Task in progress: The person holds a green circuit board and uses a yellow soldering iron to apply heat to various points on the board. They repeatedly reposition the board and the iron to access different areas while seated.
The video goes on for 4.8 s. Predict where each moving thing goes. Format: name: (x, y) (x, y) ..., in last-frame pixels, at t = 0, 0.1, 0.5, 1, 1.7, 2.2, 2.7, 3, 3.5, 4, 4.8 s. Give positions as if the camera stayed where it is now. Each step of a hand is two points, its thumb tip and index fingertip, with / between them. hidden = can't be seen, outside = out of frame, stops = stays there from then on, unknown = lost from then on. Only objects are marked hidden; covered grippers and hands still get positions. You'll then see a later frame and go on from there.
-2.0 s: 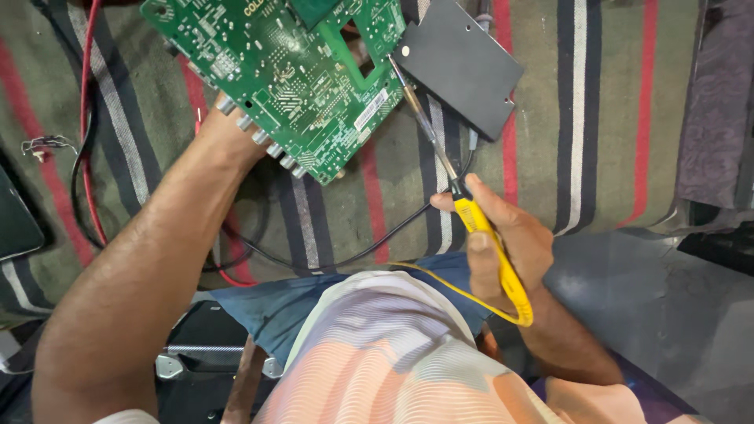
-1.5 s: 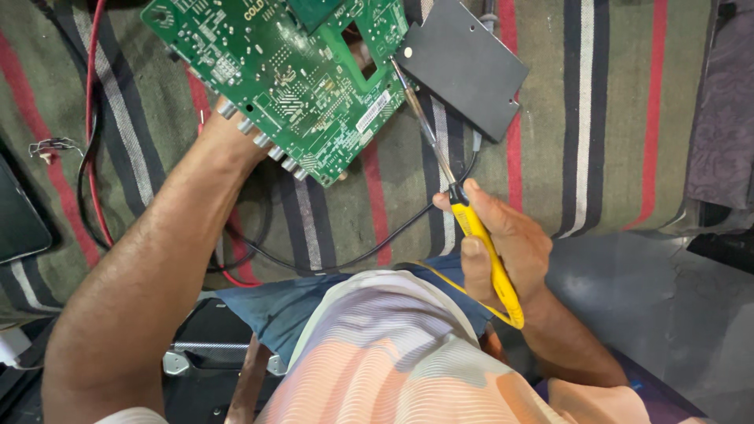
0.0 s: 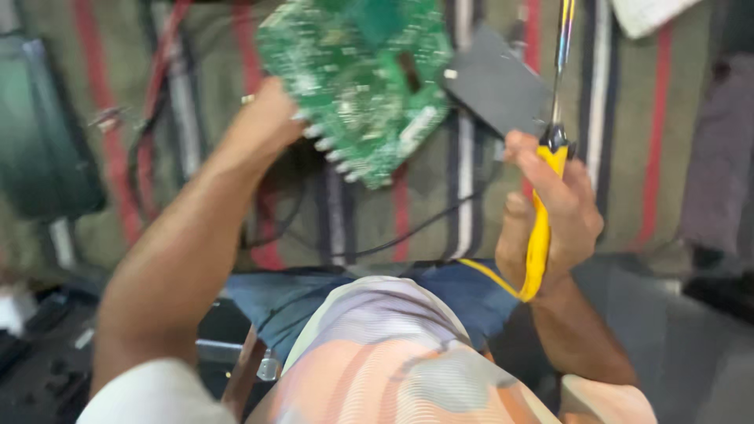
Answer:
green circuit board: (356, 80) (384, 66) (388, 67) (352, 110) outside outside outside outside outside outside outside
yellow soldering iron: (553, 159) (496, 139) (436, 136) (449, 153) (725, 92) (638, 27) outside outside outside outside outside
flat black rectangular plate: (497, 82) (497, 82) (497, 82) (497, 82) (400, 121) (349, 156) stops
left hand: (343, 83)/(356, 70) (355, 87)/(365, 58) (363, 68)/(358, 25) (59, 105)/(57, 110) (318, 32)/(370, 39) outside outside outside outside (378, 15)/outside (384, 60)/(390, 10)
right hand: (511, 188)/(532, 156) (433, 184)/(465, 144) (377, 172)/(399, 138) (397, 181)/(404, 163) (726, 16)/(689, 23) outside (580, 9)/outside (586, 4)/outside (576, 21)/(599, 11) (574, 17)/(594, 4) (445, 44)/outside

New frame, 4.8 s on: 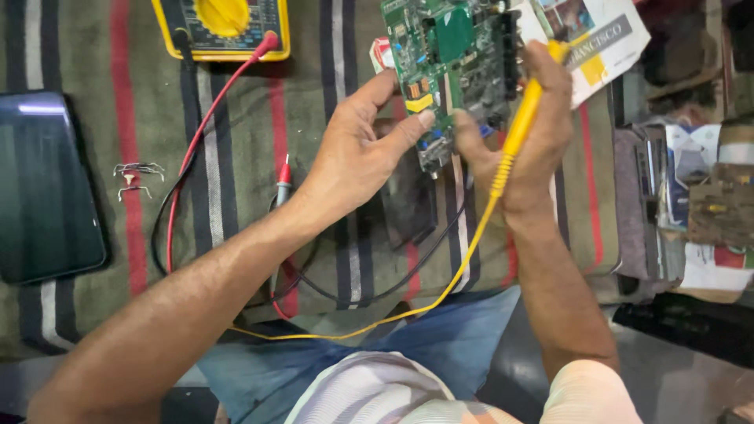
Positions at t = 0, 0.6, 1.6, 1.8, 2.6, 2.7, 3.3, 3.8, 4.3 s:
green circuit board: (454, 71) (444, 90) (439, 89) (446, 94) (448, 96) (450, 95) (463, 97) (454, 101) (465, 108)
yellow soldering iron: (547, 68) (517, 76) (527, 82) (521, 84) (518, 83) (522, 82) (570, 80) (608, 159) (522, 214)
left hand: (428, 121)/(432, 85) (424, 133)/(428, 95) (412, 129)/(413, 73) (412, 130)/(418, 87) (413, 128)/(418, 74) (412, 128)/(418, 74) (420, 126)/(427, 73) (417, 127)/(423, 60) (421, 131)/(424, 57)
right hand: (466, 112)/(534, 59) (442, 122)/(505, 59) (445, 118)/(514, 65) (440, 120)/(517, 62) (444, 117)/(518, 61) (453, 117)/(525, 57) (534, 86)/(557, 58) (620, 182)/(621, 153) (522, 219)/(533, 207)

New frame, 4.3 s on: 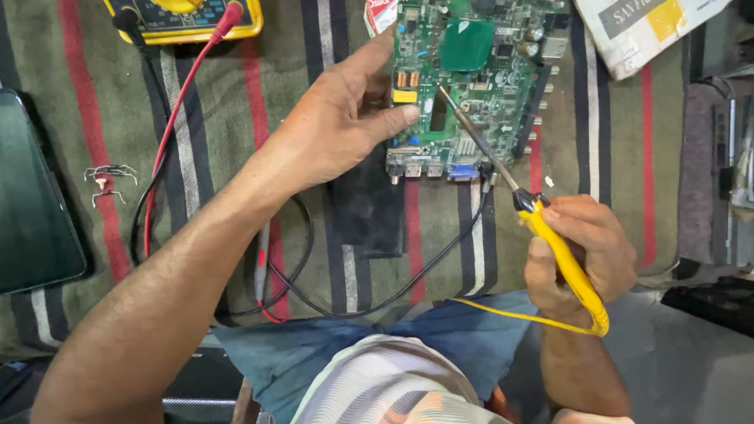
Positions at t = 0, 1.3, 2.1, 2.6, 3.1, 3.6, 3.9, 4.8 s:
green circuit board: (471, 87) (456, 64) (456, 62) (458, 60) (457, 61) (457, 62) (457, 62) outside
yellow soldering iron: (540, 224) (539, 196) (536, 197) (533, 191) (531, 191) (521, 198) (522, 196) (500, 103)
left hand: (415, 119)/(418, 21) (402, 94)/(407, 2) (403, 90)/(409, 4) (400, 87)/(407, 1) (400, 89)/outside (402, 90)/outside (401, 90)/(403, 2) (363, 35)/outside
right hand: (540, 230)/(555, 216) (534, 202)/(556, 178) (533, 198)/(552, 181) (533, 194)/(549, 173) (531, 196)/(548, 175) (523, 199)/(538, 183) (524, 201)/(542, 185) (509, 107)/(511, 81)

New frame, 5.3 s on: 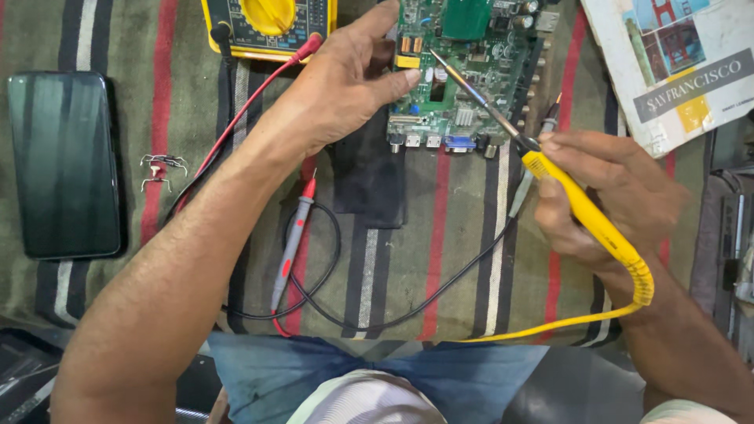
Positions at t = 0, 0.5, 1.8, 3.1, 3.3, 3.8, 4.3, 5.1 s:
yellow soldering iron: (543, 167) (534, 168) (542, 162) (568, 196) (546, 195) (531, 187) (520, 190) (520, 198)
left hand: (418, 83)/(428, 1) (415, 83)/(430, 2) (415, 85)/(427, 13) (411, 86)/(428, 29) (415, 85)/(435, 21) (407, 85)/(424, 46) (410, 89)/(430, 43) (405, 84)/(422, 45)
right hand: (550, 166)/(556, 147) (537, 163)/(542, 144) (550, 160)/(553, 142) (582, 192)/(587, 189) (553, 190)/(555, 190) (540, 184)/(541, 179) (519, 190)/(526, 187) (531, 192)/(535, 184)

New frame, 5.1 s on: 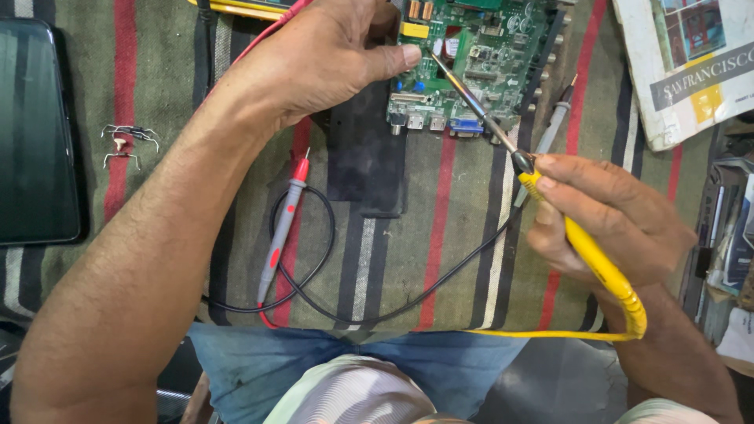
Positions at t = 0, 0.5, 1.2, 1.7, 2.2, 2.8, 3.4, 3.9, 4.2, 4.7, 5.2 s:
yellow soldering iron: (537, 188) (539, 187) (540, 182) (539, 181) (545, 196) (540, 197) (540, 199) (550, 200) (544, 201) stops
right hand: (550, 183)/(555, 175) (552, 192)/(553, 163) (555, 183)/(560, 167) (551, 179)/(555, 168) (560, 192)/(560, 183) (555, 192)/(555, 186) (554, 195)/(557, 189) (564, 197)/(569, 192) (556, 199)/(559, 190) stops

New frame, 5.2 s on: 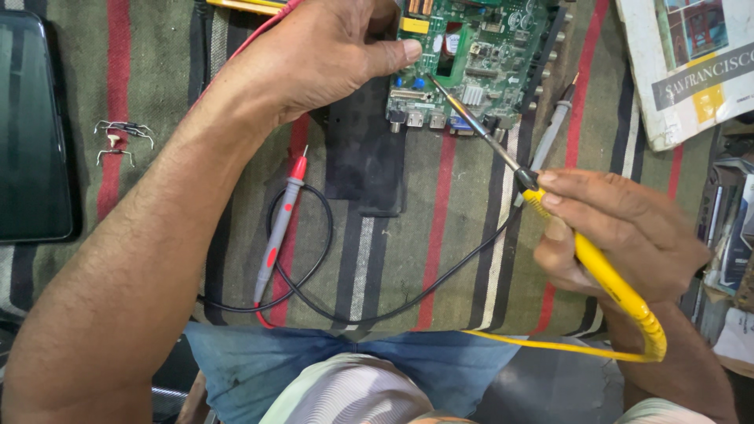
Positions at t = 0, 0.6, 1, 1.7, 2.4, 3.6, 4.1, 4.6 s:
yellow soldering iron: (542, 203) (540, 203) (542, 202) (552, 183) (535, 187) (529, 194) stops
right hand: (558, 198)/(563, 192) (551, 202)/(555, 197) (556, 200)/(556, 195) (566, 183)/(572, 174) (554, 220)/(547, 181) (538, 218)/(537, 186) (540, 195)/(543, 182) (546, 199)/(544, 181)

